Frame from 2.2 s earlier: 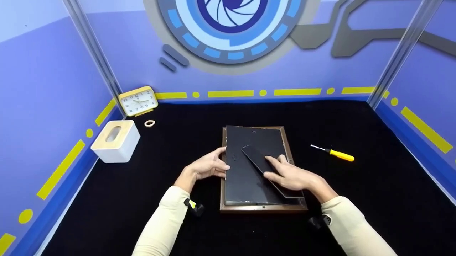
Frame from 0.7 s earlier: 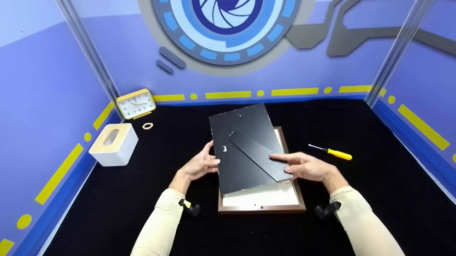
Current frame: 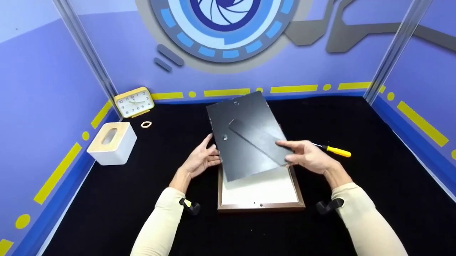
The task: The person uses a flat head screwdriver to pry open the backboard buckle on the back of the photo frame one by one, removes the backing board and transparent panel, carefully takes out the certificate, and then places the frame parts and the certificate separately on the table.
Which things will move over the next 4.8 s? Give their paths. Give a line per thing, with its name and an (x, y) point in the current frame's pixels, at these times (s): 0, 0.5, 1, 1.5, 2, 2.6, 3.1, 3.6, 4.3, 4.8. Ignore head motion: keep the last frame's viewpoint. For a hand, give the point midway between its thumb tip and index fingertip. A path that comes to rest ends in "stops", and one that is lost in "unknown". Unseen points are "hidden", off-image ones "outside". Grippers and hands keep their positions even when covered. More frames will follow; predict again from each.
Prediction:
black backing board with stand: (248, 136) (294, 112) (339, 115) (334, 117) (333, 119) stops
left hand: (217, 143) (227, 150) (229, 153) stops
right hand: (284, 153) (324, 129) (367, 129) (363, 130) unknown

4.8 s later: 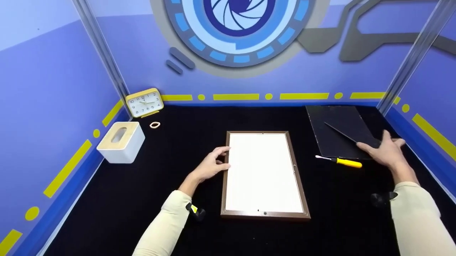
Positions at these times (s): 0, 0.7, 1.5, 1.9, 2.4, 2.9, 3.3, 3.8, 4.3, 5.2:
white paper certificate: (261, 171) (261, 171) (261, 171) (261, 171) (261, 171) (261, 171) (260, 171) (260, 171) (261, 168) (262, 141)
left hand: (233, 159) (233, 161) (234, 162) (238, 167) (238, 168) (238, 168) (238, 168) (238, 168) (238, 168) (234, 160)
right hand: (374, 138) (301, 154) (288, 183) (288, 183) (286, 180) (285, 177) (284, 172) (290, 168) (288, 164) (297, 151)

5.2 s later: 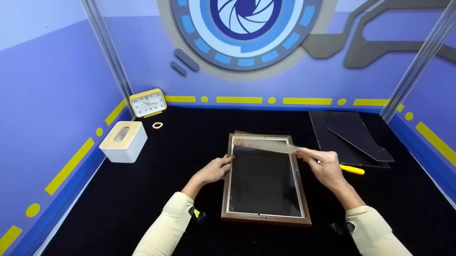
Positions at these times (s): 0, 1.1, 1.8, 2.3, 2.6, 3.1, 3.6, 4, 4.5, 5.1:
white paper certificate: (265, 145) (290, 117) (288, 105) (281, 107) (280, 113) (275, 120) stops
right hand: (300, 156) (310, 140) (311, 126) (298, 123) (294, 127) (287, 130) (280, 132) (277, 134) (279, 132) (280, 132)

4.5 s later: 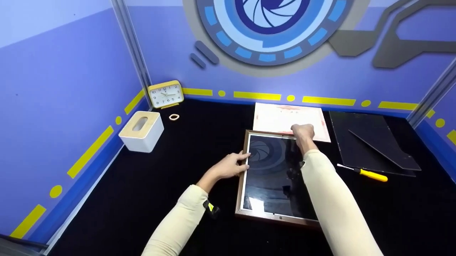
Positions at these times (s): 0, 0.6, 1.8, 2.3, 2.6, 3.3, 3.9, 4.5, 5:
right hand: (298, 131) (298, 131) (310, 183) (311, 183) (312, 183) (312, 182) (311, 178) (312, 176) (308, 172)

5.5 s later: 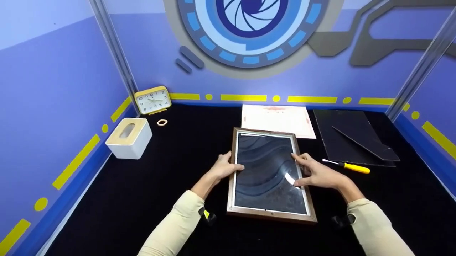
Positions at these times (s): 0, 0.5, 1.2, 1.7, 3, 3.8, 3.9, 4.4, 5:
transparent panel: (268, 173) (267, 174) (268, 173) (272, 170) (268, 136) (221, 129) (218, 129) (203, 127) (200, 130)
left hand: (242, 162) (239, 164) (238, 163) (235, 160) (238, 166) (237, 170) stops
right hand: (295, 170) (293, 168) (293, 166) (301, 154) (297, 138) (250, 123) (248, 122) (231, 122) (220, 132)

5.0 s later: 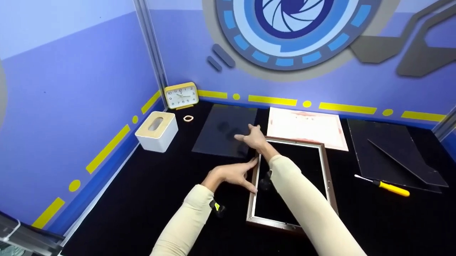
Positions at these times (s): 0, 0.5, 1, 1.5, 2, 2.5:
right hand: (245, 133) (236, 150) (239, 151) (240, 153) (241, 153) (256, 141)

